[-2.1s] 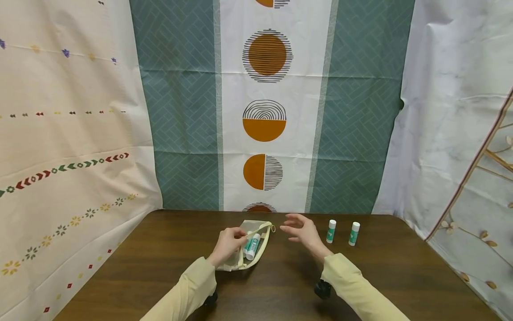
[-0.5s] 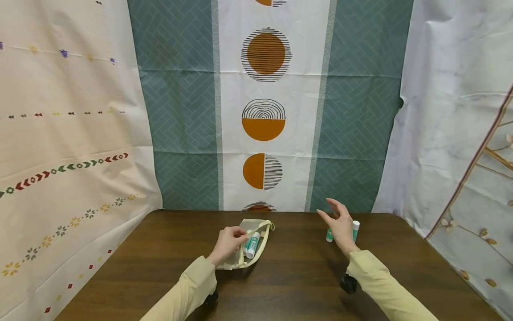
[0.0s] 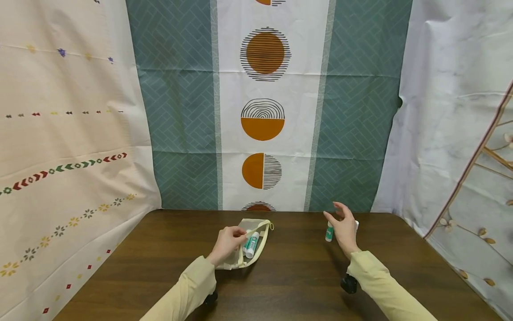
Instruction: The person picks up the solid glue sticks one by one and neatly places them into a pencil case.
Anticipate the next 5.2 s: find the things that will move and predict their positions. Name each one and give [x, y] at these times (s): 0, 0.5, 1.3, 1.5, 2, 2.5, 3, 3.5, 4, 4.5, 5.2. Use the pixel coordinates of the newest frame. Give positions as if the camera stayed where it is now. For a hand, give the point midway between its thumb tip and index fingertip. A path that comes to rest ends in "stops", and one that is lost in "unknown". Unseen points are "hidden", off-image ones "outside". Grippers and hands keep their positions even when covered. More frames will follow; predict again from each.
green and white glue stick: [329, 232] [329, 232] [329, 232] [329, 232] [329, 230] [330, 230] [329, 229] [325, 227] [318, 224] [311, 223] [300, 223]
right hand: [327, 208] [329, 212] [329, 218] [329, 219] [328, 222] [328, 224] [327, 222] [324, 221] [320, 217] [312, 216] [301, 216]

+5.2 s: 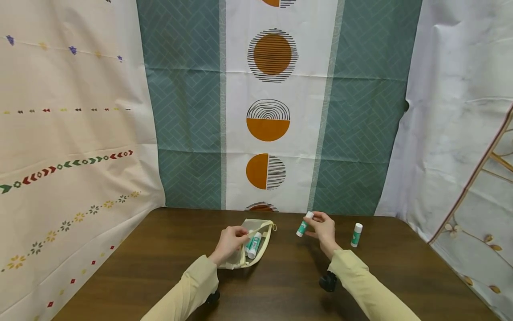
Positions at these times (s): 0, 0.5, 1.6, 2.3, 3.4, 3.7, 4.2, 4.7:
green and white glue stick: [305, 224] [296, 224] [282, 227] [275, 231] [267, 238] [265, 241] [263, 243] [261, 245]
right hand: [305, 217] [297, 217] [282, 218] [276, 224] [267, 230] [265, 232] [262, 235] [261, 238]

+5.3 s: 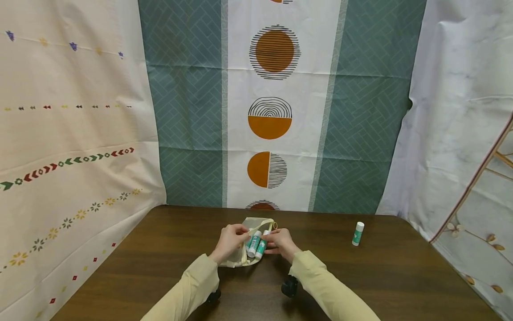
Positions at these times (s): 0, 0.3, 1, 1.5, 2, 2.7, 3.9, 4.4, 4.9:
right hand: [262, 237] [261, 238] [260, 243] [256, 246] [261, 243] [276, 236] [298, 220] [305, 216] [312, 213]

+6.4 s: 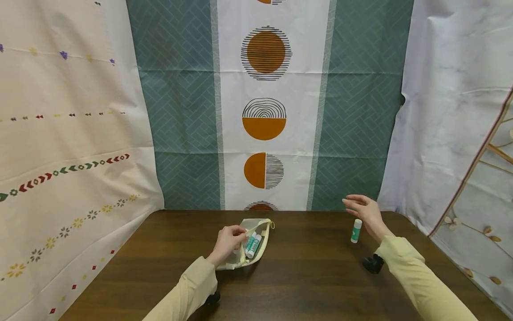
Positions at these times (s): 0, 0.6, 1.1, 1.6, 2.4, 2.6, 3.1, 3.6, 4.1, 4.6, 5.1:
green and white glue stick: [356, 231] [356, 231] [356, 231] [356, 231] [356, 231] [356, 231] [354, 229] [347, 227] [339, 227] [334, 225] [327, 226]
right hand: [344, 199] [360, 203] [358, 213] [357, 220] [354, 224] [356, 225] [354, 223] [346, 220] [340, 221] [335, 219] [326, 219]

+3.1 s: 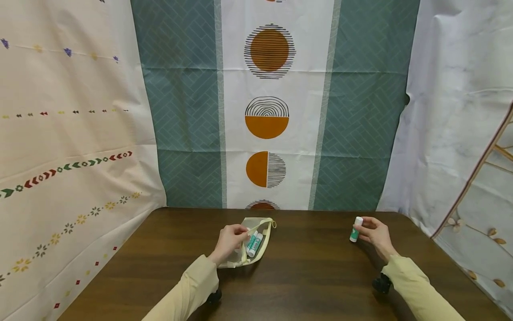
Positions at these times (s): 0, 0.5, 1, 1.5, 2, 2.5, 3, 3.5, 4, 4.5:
green and white glue stick: [356, 229] [349, 227] [342, 227] [336, 226] [329, 226] [322, 225] [314, 226] [308, 223] [302, 224] [298, 224]
right hand: [356, 223] [348, 220] [342, 221] [337, 219] [328, 219] [323, 218] [315, 218] [308, 217] [303, 217] [298, 217]

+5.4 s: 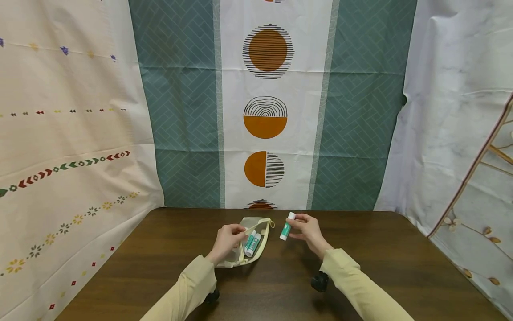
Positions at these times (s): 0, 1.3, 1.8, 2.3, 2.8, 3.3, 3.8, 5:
green and white glue stick: [287, 226] [275, 231] [270, 234] [268, 237] [264, 241] [260, 244] [258, 245] [255, 245]
right hand: [288, 219] [275, 224] [271, 226] [268, 229] [264, 233] [259, 237] [258, 243] [258, 243]

